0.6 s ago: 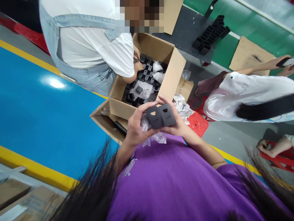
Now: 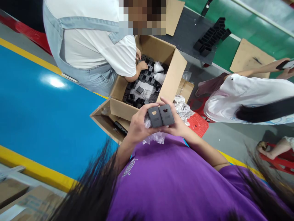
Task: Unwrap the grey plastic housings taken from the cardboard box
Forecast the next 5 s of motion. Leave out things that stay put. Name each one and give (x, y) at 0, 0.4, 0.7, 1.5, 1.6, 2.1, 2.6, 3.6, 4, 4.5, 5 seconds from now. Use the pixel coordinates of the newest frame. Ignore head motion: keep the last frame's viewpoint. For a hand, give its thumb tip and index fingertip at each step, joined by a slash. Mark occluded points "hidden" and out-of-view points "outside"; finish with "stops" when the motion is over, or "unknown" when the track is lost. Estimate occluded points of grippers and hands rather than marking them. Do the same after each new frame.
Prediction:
grey plastic housing: (155, 117) (154, 115) (151, 113) (151, 110) (151, 110) (150, 109) (150, 108) (149, 105) (149, 102) (147, 80) (145, 71)
grey plastic housing: (166, 115) (164, 113) (162, 109) (161, 105) (161, 105) (160, 105) (159, 103) (158, 101) (157, 99) (152, 78) (149, 69)
bunch of translucent plastic wrappers: (153, 133) (151, 131) (151, 129) (153, 123) (153, 123) (153, 123) (154, 122) (154, 119) (153, 115) (150, 89) (151, 78)
left hand: (168, 129)/(158, 107) (166, 126)/(157, 106) (165, 122)/(154, 103) (164, 116)/(152, 100) (164, 116)/(152, 100) (163, 115)/(151, 100) (162, 113)/(151, 99) (160, 110)/(150, 96) (157, 107)/(148, 94) (151, 83)/(145, 78) (151, 72)/(144, 68)
right hand: (157, 131)/(160, 97) (155, 129)/(159, 96) (159, 125)/(160, 96) (168, 114)/(169, 114) (168, 114)/(169, 113) (168, 114)/(169, 114) (169, 112)/(169, 111) (168, 110)/(165, 107) (165, 107)/(163, 102) (159, 83)/(157, 80) (160, 76)/(156, 69)

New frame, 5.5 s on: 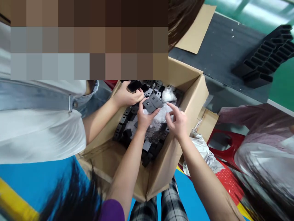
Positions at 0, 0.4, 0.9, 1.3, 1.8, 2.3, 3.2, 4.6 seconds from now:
grey plastic housing: (149, 106) (151, 105) (152, 103) (155, 104) (156, 103) (158, 106) (152, 117) hidden
grey plastic housing: (156, 101) (157, 101) (158, 99) (162, 101) (162, 99) (164, 104) (161, 119) (156, 134)
bunch of translucent plastic wrappers: (158, 117) (161, 115) (161, 112) (162, 114) (161, 116) (158, 122) (153, 139) (150, 160)
left hand: (160, 108)/(148, 99) (162, 107)/(150, 98) (162, 106)/(151, 97) (165, 108)/(155, 98) (164, 107)/(155, 98) (164, 110)/(156, 102) (163, 122)/(151, 115) (153, 135)/(149, 133)
right hand: (167, 114)/(164, 105) (168, 112)/(163, 104) (169, 111)/(163, 104) (167, 114)/(163, 108) (166, 116)/(162, 110) (164, 119)/(159, 110) (168, 142)/(166, 127) (176, 174)/(170, 168)

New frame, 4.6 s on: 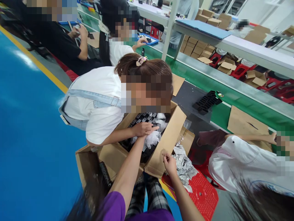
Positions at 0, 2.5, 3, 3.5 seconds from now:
left hand: (156, 125)/(153, 126) (155, 131)/(156, 131) unknown

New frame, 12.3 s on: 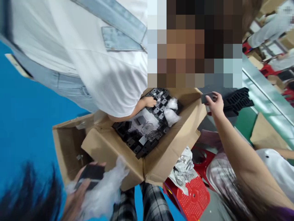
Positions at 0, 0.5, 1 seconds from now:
grey plastic housing: (210, 98) (216, 97) (214, 97)
right hand: (205, 97)/(210, 93) (214, 97)/(221, 93) (209, 98)/(216, 96)

